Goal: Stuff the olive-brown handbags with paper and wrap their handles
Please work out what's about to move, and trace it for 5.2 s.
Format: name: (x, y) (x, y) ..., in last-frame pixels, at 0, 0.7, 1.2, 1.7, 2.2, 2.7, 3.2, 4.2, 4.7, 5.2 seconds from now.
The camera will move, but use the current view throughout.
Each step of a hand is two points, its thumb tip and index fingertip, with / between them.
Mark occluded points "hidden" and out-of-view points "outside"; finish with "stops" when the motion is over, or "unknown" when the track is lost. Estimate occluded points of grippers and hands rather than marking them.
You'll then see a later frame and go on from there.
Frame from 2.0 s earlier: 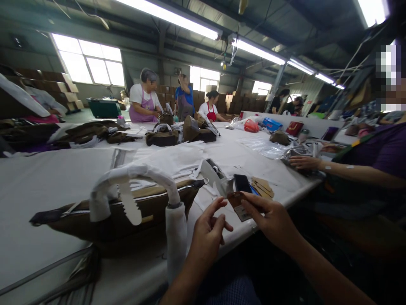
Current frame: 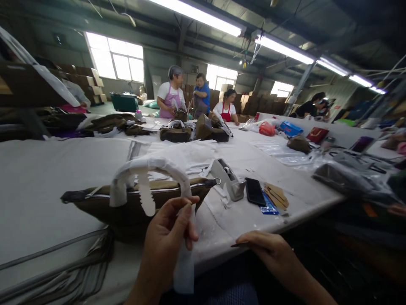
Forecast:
olive-brown handbag with white-wrapped handles: (136, 208) (136, 208) (151, 206) (158, 206) (159, 197) stops
brown cardboard hang tag: (241, 245) hidden hidden hidden (171, 234) (165, 230) (161, 228) (157, 211) (162, 213) (158, 213)
left hand: (191, 206)/(191, 206) (155, 239)/(158, 241) (127, 202)/(142, 194) (140, 204)/(151, 205) (144, 205)/(150, 213) (108, 213)/(111, 209) (127, 231)/(122, 231) (152, 226)/(158, 221) (153, 226)/(159, 223) (152, 228)/(159, 227)
right hand: (246, 243)/(237, 246) (195, 237)/(184, 246) (175, 190)/(170, 195) (161, 203)/(155, 210) (154, 201)/(147, 214) (165, 223)/(159, 209) (167, 229)/(162, 223) (164, 216)/(163, 214) (163, 219)/(165, 213) (161, 222)/(161, 218)

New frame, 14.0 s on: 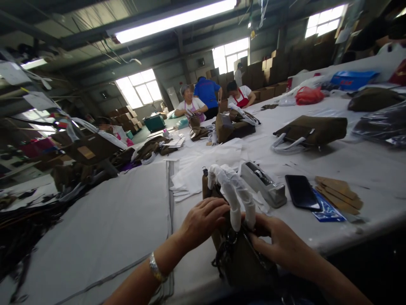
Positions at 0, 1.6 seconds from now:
olive-brown handbag with white-wrapped handles: (236, 237) (227, 244)
left hand: (224, 219)/(230, 209) (199, 253)/(219, 267)
right hand: (249, 233)/(234, 217) (250, 222)/(239, 209)

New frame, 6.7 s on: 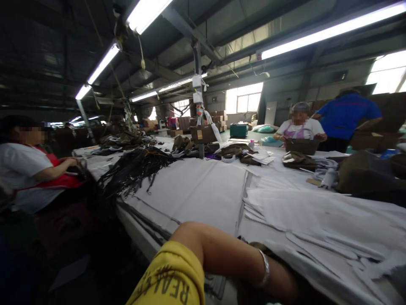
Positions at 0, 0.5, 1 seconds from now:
olive-brown handbag with white-wrapped handles: hidden (308, 264) (319, 283)

